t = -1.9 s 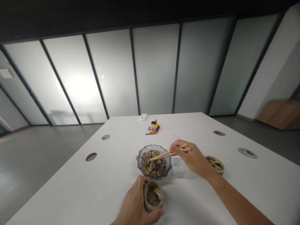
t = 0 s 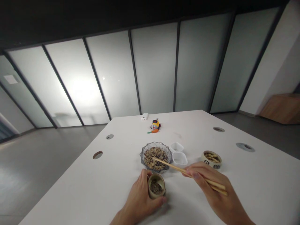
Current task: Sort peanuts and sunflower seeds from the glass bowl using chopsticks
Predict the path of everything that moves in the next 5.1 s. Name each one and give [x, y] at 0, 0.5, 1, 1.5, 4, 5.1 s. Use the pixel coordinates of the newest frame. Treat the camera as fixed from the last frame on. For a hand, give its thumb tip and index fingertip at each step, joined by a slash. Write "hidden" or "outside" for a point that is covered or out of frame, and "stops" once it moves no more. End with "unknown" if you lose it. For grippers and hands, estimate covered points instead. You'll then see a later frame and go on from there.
pair of wooden chopsticks: [187, 173] [195, 188] [190, 180] [180, 180] [134, 158] [133, 163]
left hand: [161, 200]/[154, 181] [158, 199]/[153, 181] [158, 200]/[154, 181] [158, 200]/[153, 181] [142, 155]/[143, 157] [140, 156]/[139, 161]
right hand: [191, 172]/[185, 177] [199, 182]/[195, 194] [195, 180]/[187, 181] [181, 182]/[175, 183] unknown

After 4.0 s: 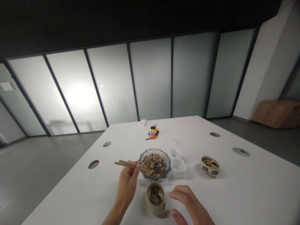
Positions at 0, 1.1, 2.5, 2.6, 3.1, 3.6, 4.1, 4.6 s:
pair of wooden chopsticks: [133, 166] [132, 171] [137, 168] [138, 166] [134, 162] [142, 163] [138, 161] [131, 160]
left hand: [141, 162]/[142, 164] [138, 163]/[138, 169] [144, 164]/[144, 165] [145, 163]/[145, 165] [141, 156]/[137, 163] [147, 159]/[148, 163] [144, 156]/[141, 164] [141, 154]/[139, 160]

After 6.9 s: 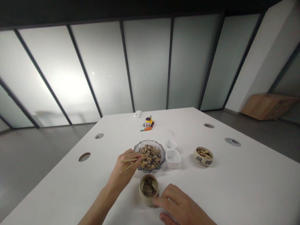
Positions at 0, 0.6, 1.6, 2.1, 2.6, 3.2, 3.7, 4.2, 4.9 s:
pair of wooden chopsticks: [135, 159] [125, 156] [126, 157] [128, 156] [128, 158] [130, 160] [127, 157] [132, 161] [120, 155]
left hand: [142, 157]/[145, 159] [134, 153]/[134, 155] [136, 150]/[135, 156] [138, 152]/[137, 158] [137, 153]/[136, 159] [139, 154]/[138, 161] [137, 152]/[136, 159] [141, 156]/[141, 162] [134, 152]/[131, 160]
right hand: [163, 215]/[152, 208] [164, 209]/[153, 202] [166, 205]/[156, 198] [166, 207]/[156, 200] [165, 209]/[155, 202] [166, 210]/[154, 200] [168, 208]/[155, 198] [167, 209]/[155, 197] [168, 207]/[156, 193]

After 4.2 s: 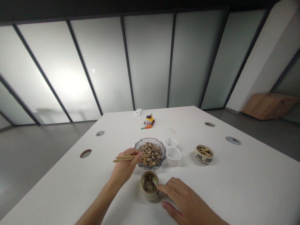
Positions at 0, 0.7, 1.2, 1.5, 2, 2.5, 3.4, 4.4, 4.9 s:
pair of wooden chopsticks: [133, 157] [121, 152] [124, 161] [122, 159] [124, 148] [135, 151] stops
left hand: [142, 153]/[142, 159] [135, 149]/[132, 156] [137, 159]/[132, 166] [135, 156]/[132, 163] [136, 145]/[132, 152] [145, 148]/[144, 154] [142, 148]/[140, 154] [141, 147]/[139, 153] [142, 149]/[140, 155]

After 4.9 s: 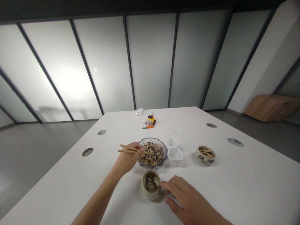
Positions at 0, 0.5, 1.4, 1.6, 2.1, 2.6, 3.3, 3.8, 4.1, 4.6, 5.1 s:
pair of wooden chopsticks: [135, 151] [136, 151] [134, 150] [134, 150] [122, 149] [126, 150] [133, 150] [134, 152] [134, 152] [127, 154] [133, 153]
left hand: [144, 148]/[142, 155] [145, 148]/[145, 153] [144, 148]/[143, 155] [144, 148]/[143, 154] [136, 147]/[132, 154] [138, 148]/[135, 154] [142, 145]/[141, 152] [145, 149]/[143, 158] [146, 149]/[144, 157] [139, 150]/[135, 159] [144, 149]/[141, 158]
right hand: [168, 199]/[158, 189] [168, 199]/[158, 190] [169, 199]/[158, 187] [168, 198]/[158, 187] [170, 195]/[159, 183] [170, 197]/[159, 185] [169, 199]/[159, 186] [169, 199]/[158, 185] [169, 200]/[158, 186] stops

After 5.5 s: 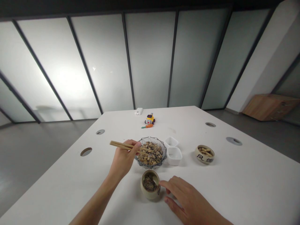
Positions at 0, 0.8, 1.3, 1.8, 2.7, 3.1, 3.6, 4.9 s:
pair of wooden chopsticks: [132, 148] [135, 152] [134, 151] [134, 152] [137, 155] [136, 154] [135, 153] [126, 153]
left hand: [141, 143]/[140, 150] [146, 147]/[145, 153] [144, 146]/[143, 153] [143, 147]/[143, 152] [147, 151]/[147, 159] [145, 150]/[144, 159] [144, 149]/[143, 156] [137, 149]/[134, 159]

